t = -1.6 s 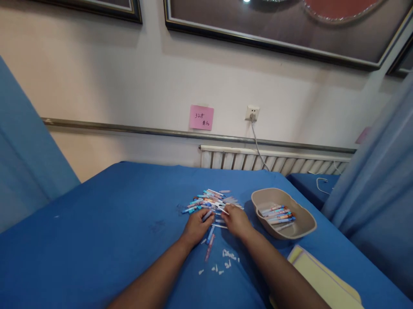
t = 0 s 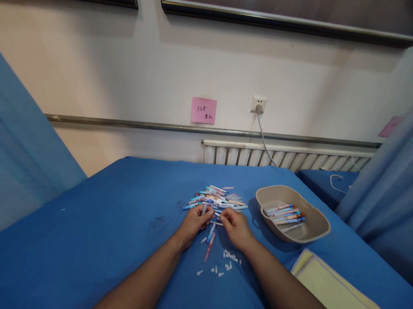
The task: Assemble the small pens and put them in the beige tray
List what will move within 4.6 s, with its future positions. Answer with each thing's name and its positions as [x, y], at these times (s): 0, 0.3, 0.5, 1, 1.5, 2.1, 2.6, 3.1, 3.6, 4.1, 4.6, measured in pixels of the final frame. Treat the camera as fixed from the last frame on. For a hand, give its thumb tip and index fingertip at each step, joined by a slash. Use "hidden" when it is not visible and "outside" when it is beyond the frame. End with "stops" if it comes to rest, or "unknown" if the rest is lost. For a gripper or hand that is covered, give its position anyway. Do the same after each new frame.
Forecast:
translucent grey pen grip section: [205, 209] [204, 209] [203, 209] [200, 212] [201, 206] [206, 209] [209, 211] [214, 216] [216, 221] [228, 234] [217, 216]
white pen refill: [217, 214] [219, 212] [218, 213] [216, 214] [213, 214] [214, 216] [215, 217] [223, 223] [229, 228] [237, 230] [222, 208]
left hand: [215, 210]/[213, 216] [214, 210]/[212, 216] [214, 211]/[212, 215] [201, 198]/[208, 201] [197, 198]/[204, 200] [203, 200]/[207, 203] [207, 203]/[209, 205] [223, 219]/[221, 216] [226, 224]/[224, 222] [229, 239]/[231, 235] [219, 220]/[221, 216]
right hand: [221, 217]/[221, 221] [221, 218]/[215, 210] [220, 218]/[212, 209] [221, 217]/[214, 209] [219, 220]/[211, 214] [219, 220]/[212, 214] [219, 220]/[214, 218] [226, 208]/[223, 215] unknown

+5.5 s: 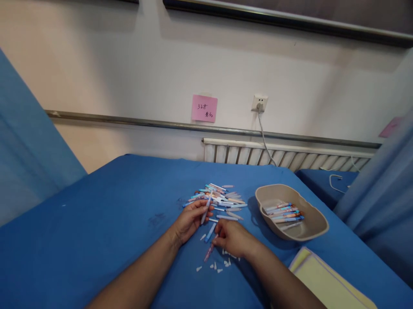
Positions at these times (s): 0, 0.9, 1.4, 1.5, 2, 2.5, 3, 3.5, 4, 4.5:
translucent grey pen grip section: [205, 215] [203, 217] [202, 215] [199, 214] [200, 214] [201, 212] [214, 214] [215, 216] [215, 218] [216, 220]
light blue pen barrel: [210, 232] [210, 232] [210, 232] [210, 232] [210, 238] [213, 230] [236, 201] [228, 208] stops
pink pen barrel: [210, 251] [209, 234] [232, 206] [224, 224] [226, 227] [228, 230] [230, 233] stops
white pen refill: [210, 200] [209, 202] [210, 203] [208, 200] [207, 202] [209, 200] [222, 208] hidden hidden hidden
left hand: [210, 209]/[210, 203] [209, 209]/[209, 204] [210, 208]/[211, 206] [209, 207]/[208, 203] [209, 208]/[208, 204] [209, 208]/[209, 204] [218, 216]/[219, 213] [219, 219]/[221, 217] [220, 221]/[221, 218] [221, 220]/[222, 220]
right hand: [215, 243]/[216, 235] [217, 225]/[219, 227] [238, 202]/[237, 207] [230, 211]/[230, 217] [215, 244]/[207, 233] [219, 232]/[213, 229] [236, 198]/[237, 197] [227, 206]/[228, 203] [224, 208]/[227, 206] [219, 214]/[222, 213]

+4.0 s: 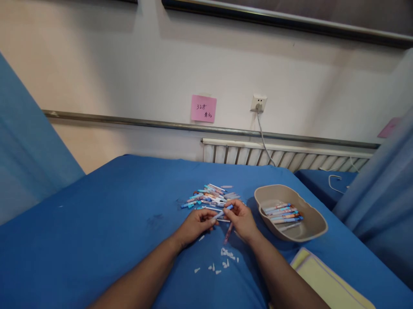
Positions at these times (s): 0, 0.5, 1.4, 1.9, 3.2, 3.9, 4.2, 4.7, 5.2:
translucent grey pen grip section: [214, 219] [215, 220] [213, 223] [213, 219] [212, 223] [215, 214] [204, 218] [180, 196] [196, 209]
light blue pen barrel: [225, 210] [224, 209] [226, 209] [224, 208] [228, 208] [225, 205] [209, 196] [185, 187] [204, 203]
left hand: [219, 221]/[220, 219] [219, 221]/[221, 221] [219, 218]/[221, 222] [219, 216]/[220, 217] [219, 214]/[218, 225] [217, 215]/[217, 218] [210, 207]/[211, 203] [189, 197]/[188, 199] [205, 211]/[203, 212]
right hand: [223, 209]/[225, 207] [218, 215]/[220, 214] [220, 211]/[220, 211] [221, 212]/[217, 208] [223, 207]/[223, 211] [223, 208]/[222, 204] [240, 194]/[235, 200] [226, 210]/[226, 215] [222, 214]/[222, 216]

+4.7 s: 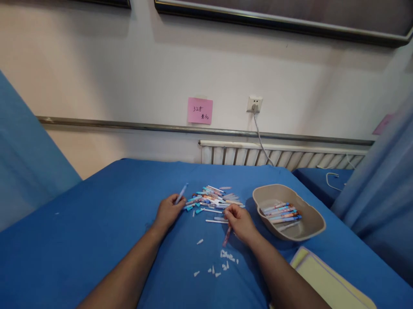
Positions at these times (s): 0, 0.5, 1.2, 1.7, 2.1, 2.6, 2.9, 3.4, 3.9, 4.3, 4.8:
translucent grey pen grip section: [178, 199] [194, 211] [207, 210] [210, 210] hidden hidden hidden hidden hidden hidden hidden
light blue pen barrel: [183, 190] [202, 205] [212, 204] [216, 204] [216, 207] [216, 210] [216, 211] [217, 212] [218, 212] [218, 212] [221, 211]
left hand: [188, 200]/[186, 202] [203, 214]/[202, 215] [213, 212]/[216, 214] [211, 211]/[213, 218] [212, 212]/[211, 221] stops
right hand: [225, 212]/[225, 217] [221, 216]/[221, 219] [223, 206]/[225, 209] [229, 202]/[223, 204] [228, 203]/[229, 207] [228, 204]/[228, 207] [227, 205]/[228, 207] [227, 206]/[226, 207] [228, 206]/[221, 207] [228, 203]/[222, 209] [234, 201]/[224, 203]

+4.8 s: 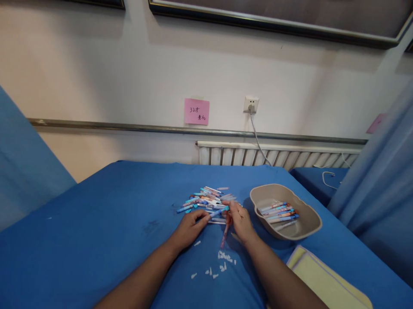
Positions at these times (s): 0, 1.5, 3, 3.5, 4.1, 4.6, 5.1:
light blue pen barrel: [218, 212] [220, 211] [292, 198] [285, 201] [289, 201] hidden hidden
left hand: [210, 216]/[209, 223] [214, 218]/[213, 223] [285, 201]/[281, 201] [278, 208]/[274, 206] [281, 201]/[280, 199] [197, 215]/[196, 217] [192, 218]/[192, 219]

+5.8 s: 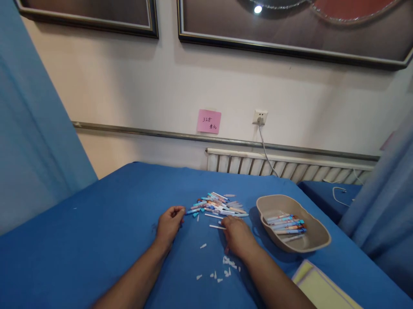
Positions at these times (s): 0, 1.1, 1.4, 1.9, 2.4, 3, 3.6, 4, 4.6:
white pen refill: [218, 227] [260, 216] [263, 213] [281, 213] [277, 214] [233, 216] [230, 222] [228, 224] [226, 227]
left hand: [187, 209]/[186, 210] [218, 226]/[223, 227] [232, 222]/[241, 215] [241, 211]/[244, 212] [248, 203]/[252, 205] [215, 233]/[210, 231] stops
right hand: [229, 230]/[222, 228] [257, 216]/[255, 223] [259, 213]/[255, 215] [278, 212]/[273, 210] [273, 214]/[265, 213] [234, 214]/[227, 220] [227, 220]/[226, 223] [223, 223]/[223, 226] [218, 227]/[217, 232]

